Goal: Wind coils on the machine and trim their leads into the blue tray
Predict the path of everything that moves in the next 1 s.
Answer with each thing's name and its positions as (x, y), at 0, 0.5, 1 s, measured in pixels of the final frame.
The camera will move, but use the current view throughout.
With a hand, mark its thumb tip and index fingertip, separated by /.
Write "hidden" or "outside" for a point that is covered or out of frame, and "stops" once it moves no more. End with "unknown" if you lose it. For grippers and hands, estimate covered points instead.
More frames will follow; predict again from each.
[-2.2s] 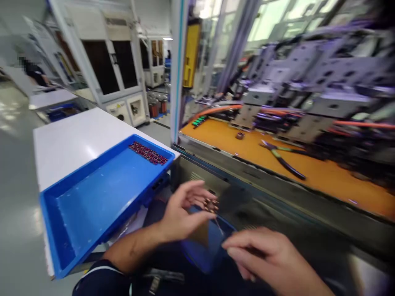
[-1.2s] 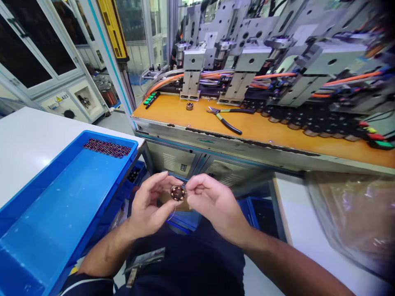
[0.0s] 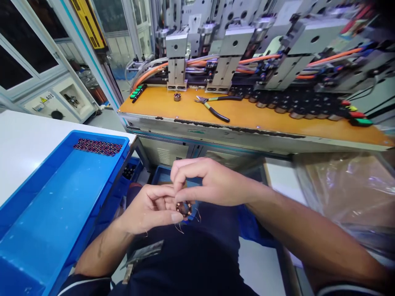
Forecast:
small copper-wound stator coil: (184, 208) (175, 199) (173, 204)
left hand: (184, 219)/(190, 205) (176, 213)/(179, 191) (174, 219)/(176, 196)
right hand: (172, 199)/(179, 197) (183, 192)/(191, 195) (183, 201)/(189, 213)

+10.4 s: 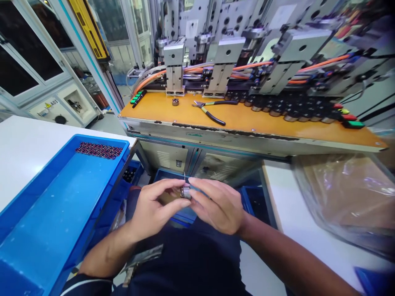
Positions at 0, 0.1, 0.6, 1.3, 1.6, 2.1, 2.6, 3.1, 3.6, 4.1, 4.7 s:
small copper-wound stator coil: (186, 192) (185, 194) (181, 196) (176, 192) (166, 185) (153, 180) (159, 177) (163, 180) (164, 181) (165, 182) (164, 184)
wire cutters with green and black handles: (209, 109) (209, 109) (209, 109) (209, 109) (209, 109) (209, 117) (208, 197) (190, 209) (190, 207) (192, 209) (197, 203)
left hand: (189, 202)/(187, 183) (187, 203)/(187, 185) (181, 206)/(185, 191) (175, 206)/(182, 198) (165, 196)/(170, 190) (154, 190)/(157, 183) (159, 187)/(162, 181) (163, 192)/(167, 184) (163, 194)/(167, 184) (164, 194)/(168, 185) (165, 196)/(159, 186)
right hand: (189, 199)/(188, 194) (191, 198)/(188, 192) (204, 200)/(197, 202) (186, 192)/(189, 205) (198, 124)/(202, 117) (206, 130)/(211, 118) (204, 211)/(196, 186) (196, 233)/(179, 201) (196, 229)/(182, 197) (197, 230)/(179, 206) (197, 224)/(189, 212)

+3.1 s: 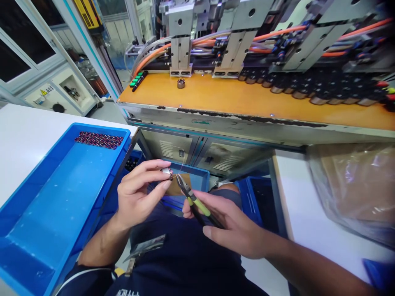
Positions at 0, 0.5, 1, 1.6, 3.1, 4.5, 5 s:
small copper-wound stator coil: (167, 173) (168, 173) (169, 175) (168, 177) (169, 183) (98, 199) (113, 159)
wire cutters with green and black handles: (196, 203) (197, 201) (199, 203) (203, 197) (199, 206) hidden hidden
left hand: (167, 185)/(171, 177) (167, 187)/(172, 178) (167, 187)/(173, 179) (169, 190)/(162, 179) (170, 194)/(159, 176) (95, 197)/(100, 191) (119, 159)/(116, 156)
right hand: (203, 228)/(184, 195) (203, 224)/(188, 192) (204, 225)/(185, 201) (204, 218)/(195, 206) (205, 229)/(184, 208) unknown

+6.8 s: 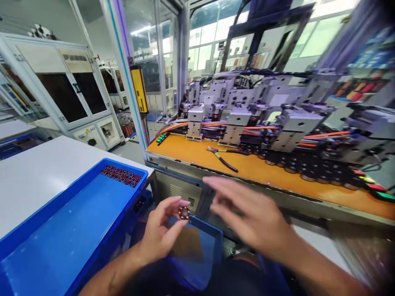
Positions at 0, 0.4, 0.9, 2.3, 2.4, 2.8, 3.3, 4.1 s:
small copper-wound stator coil: (184, 213) (183, 219) (187, 226) (197, 242) (197, 241) (205, 259) (200, 250) (201, 257)
left hand: (186, 222)/(182, 199) (189, 231)/(177, 202) (189, 237)/(180, 206) (196, 256)/(199, 232) (197, 256)/(200, 231) (202, 271)/(209, 250) (200, 266)/(204, 243) (204, 280)/(208, 247)
right hand: (213, 197)/(205, 181) (198, 242)/(188, 247) (189, 231)/(197, 234) (202, 237)/(211, 248) (200, 245)/(210, 255) (203, 250)/(202, 238) (203, 240)/(212, 248) (212, 254)/(215, 269)

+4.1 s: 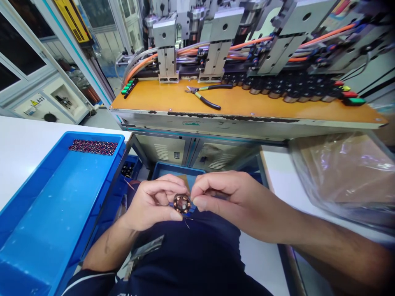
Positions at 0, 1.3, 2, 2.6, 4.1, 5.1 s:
small copper-wound stator coil: (181, 203) (173, 208) (177, 204) (184, 192) (179, 198) (174, 192)
left hand: (185, 224)/(187, 193) (173, 229)/(182, 201) (181, 224)/(184, 195) (182, 217)/(176, 199) (171, 225)/(163, 200) (176, 221)/(166, 201)
right hand: (192, 199)/(196, 211) (191, 210)/(184, 209) (192, 203)/(187, 206) (198, 191)/(194, 196) (194, 194)/(191, 195) (192, 191)/(189, 197)

